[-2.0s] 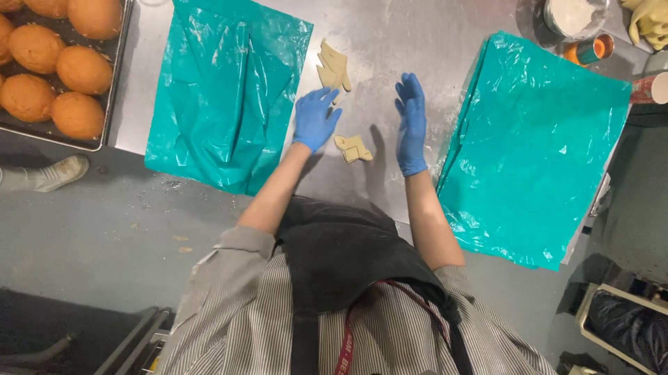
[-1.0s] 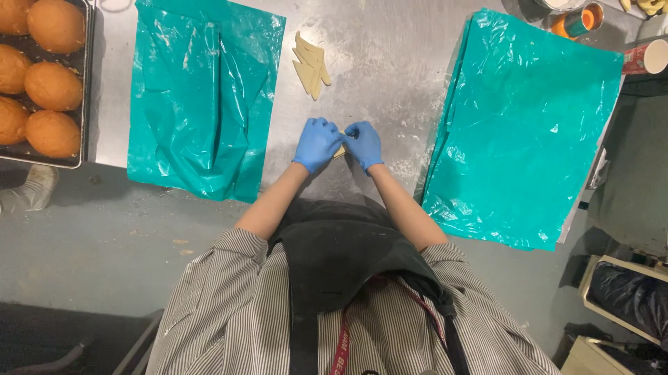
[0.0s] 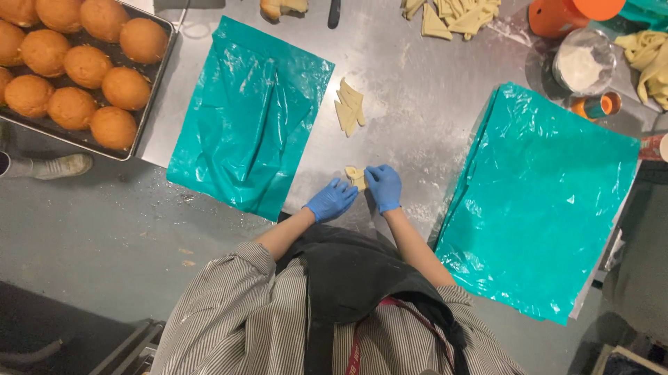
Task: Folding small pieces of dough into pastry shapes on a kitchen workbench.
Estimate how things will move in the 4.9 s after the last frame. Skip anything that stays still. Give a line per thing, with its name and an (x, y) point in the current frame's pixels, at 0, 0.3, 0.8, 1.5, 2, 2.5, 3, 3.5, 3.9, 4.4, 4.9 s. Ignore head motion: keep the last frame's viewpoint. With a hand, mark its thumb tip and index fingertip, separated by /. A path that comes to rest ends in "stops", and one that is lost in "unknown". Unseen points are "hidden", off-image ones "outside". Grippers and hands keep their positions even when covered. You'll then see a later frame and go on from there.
small pastry dough piece: (356, 178) (363, 184) (370, 180) (510, 112) (510, 111) (526, 122) stops
small pastry dough piece: (347, 115) (347, 115) (347, 115) (347, 115) (347, 115) (347, 115) (345, 110) (369, 122) (376, 181) (386, 185) (400, 186)
left hand: (349, 204)/(355, 193) (366, 173)/(364, 165) (369, 179)/(372, 173) (370, 167)/(370, 158) (372, 166)/(371, 156) (367, 174)/(367, 166) (369, 179)/(367, 173) (358, 162)/(356, 156) (378, 181)/(378, 188) (391, 189)/(392, 192) (404, 199)/(399, 196)
right hand: (366, 172)/(368, 170) (374, 172)/(378, 164) (365, 183)/(373, 176) (515, 109)/(516, 107) (512, 111)/(521, 109) (480, 99)/(486, 92) (344, 111)/(352, 101) (371, 131)/(379, 123) (381, 181)/(382, 174) (397, 194)/(397, 187) (403, 195)/(406, 185)

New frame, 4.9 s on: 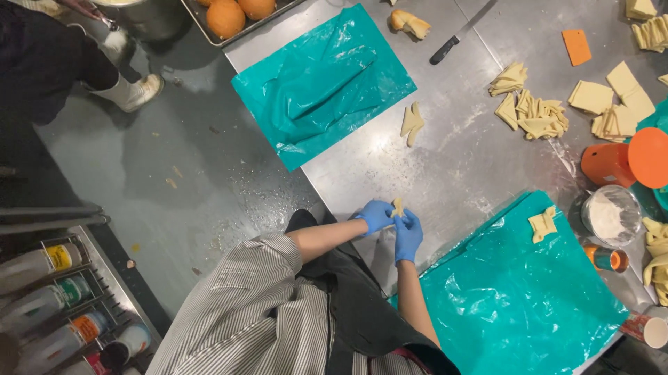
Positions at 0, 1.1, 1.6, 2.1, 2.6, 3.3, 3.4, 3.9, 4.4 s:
small pastry dough piece: (398, 209) (375, 191) (378, 189) (381, 184) stops
left hand: (396, 220)/(392, 216) (375, 180)/(375, 174) (390, 174)/(394, 172) (382, 177)/(384, 177) (368, 190)/(379, 185) stops
right hand: (398, 214)/(405, 209) (382, 192)/(392, 188) (393, 184)/(400, 183) (385, 195)/(386, 184) (379, 198)/(383, 187) (372, 194)/(376, 188) (373, 193)/(379, 188) (388, 186)/(394, 188) (397, 178)/(402, 178)

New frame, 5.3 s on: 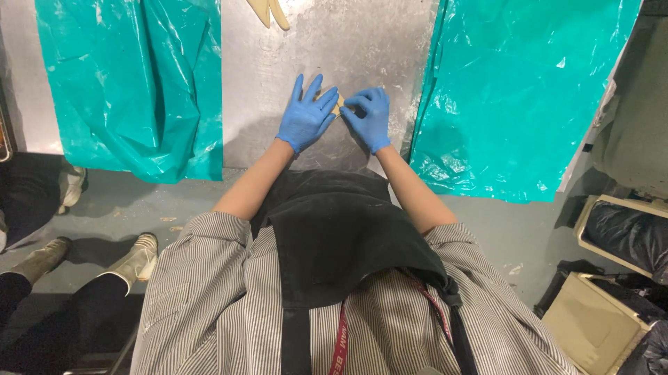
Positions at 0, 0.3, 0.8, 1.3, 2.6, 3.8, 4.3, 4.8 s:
small pastry dough piece: (336, 105) (335, 104) (337, 107) (344, 109) outside outside stops
small pastry dough piece: (267, 9) (267, 9) (267, 9) (267, 9) (267, 9) outside outside (324, 28)
left hand: (335, 115)/(334, 93) (336, 119)/(336, 94) (329, 103)/(334, 86) (340, 105)/(337, 96) (349, 105)/(346, 90) outside outside (320, 22)/(313, 4)
right hand: (343, 110)/(348, 105) (342, 113)/(344, 107) (336, 124)/(336, 107) (356, 126)/(378, 99) outside (388, 101)/(393, 86) (393, 89)/(401, 71) (384, 82)/(391, 67)

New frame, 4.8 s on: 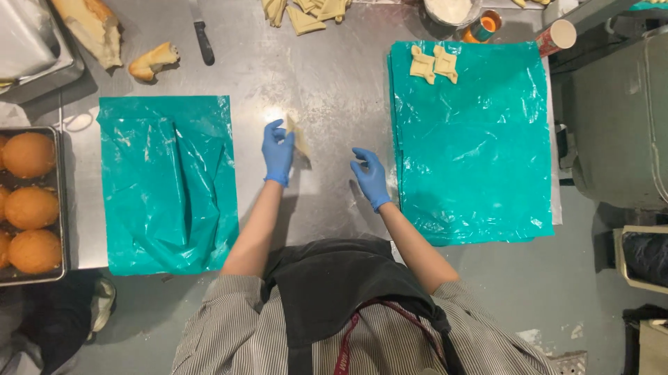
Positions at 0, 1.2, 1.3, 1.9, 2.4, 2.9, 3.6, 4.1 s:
small pastry dough piece: (296, 136) (329, 182) (327, 178) (326, 173) stops
left hand: (292, 134)/(284, 124) (319, 173)/(321, 168) (318, 175)/(321, 170) (320, 189)/(321, 180) (324, 194)/(327, 183) (323, 192)/(325, 183) (329, 195)/(328, 183) (332, 196)/(329, 187)
right hand: (352, 165)/(355, 152) (335, 172)/(332, 167) (336, 176)/(333, 171) (335, 188)/(329, 183) (336, 191)/(328, 182) stops

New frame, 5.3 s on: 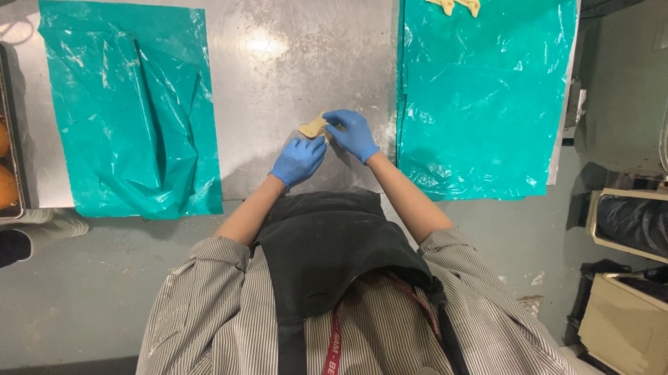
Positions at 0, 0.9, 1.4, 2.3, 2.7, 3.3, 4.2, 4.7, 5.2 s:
small pastry dough piece: (315, 129) (323, 131) (324, 134) (324, 133) (322, 132) (325, 136) (330, 149) stops
left hand: (320, 156)/(322, 145) (318, 132)/(314, 128) (318, 125)/(313, 125) (322, 146)/(323, 137) (324, 146)/(319, 127) (324, 148)/(320, 124) (327, 153)/(329, 131) stops
right hand: (326, 127)/(325, 117) (327, 122)/(330, 114) (328, 127)/(333, 126) (327, 128)/(323, 118) (327, 137)/(328, 113) (323, 148)/(325, 121) (328, 155)/(331, 129) stops

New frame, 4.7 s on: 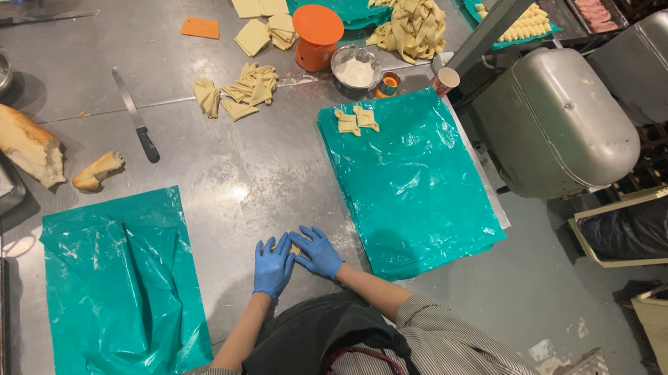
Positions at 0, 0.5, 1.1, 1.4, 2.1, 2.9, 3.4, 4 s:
small pastry dough piece: (295, 249) (295, 249) (296, 250) (296, 249) (290, 248) (289, 244) (306, 219) (351, 194)
left hand: (293, 255)/(288, 237) (294, 255)/(289, 236) (294, 254)/(289, 236) (294, 254)/(288, 236) (286, 237)/(281, 223) (281, 240)/(279, 235) (297, 217)/(299, 209) (345, 197)/(340, 190)
right hand: (294, 259)/(290, 235) (294, 260)/(291, 233) (293, 261)/(290, 234) (293, 261)/(291, 234) (296, 261)/(294, 238) (301, 250)/(305, 229) (316, 216)/(305, 212) (356, 195)/(349, 191)

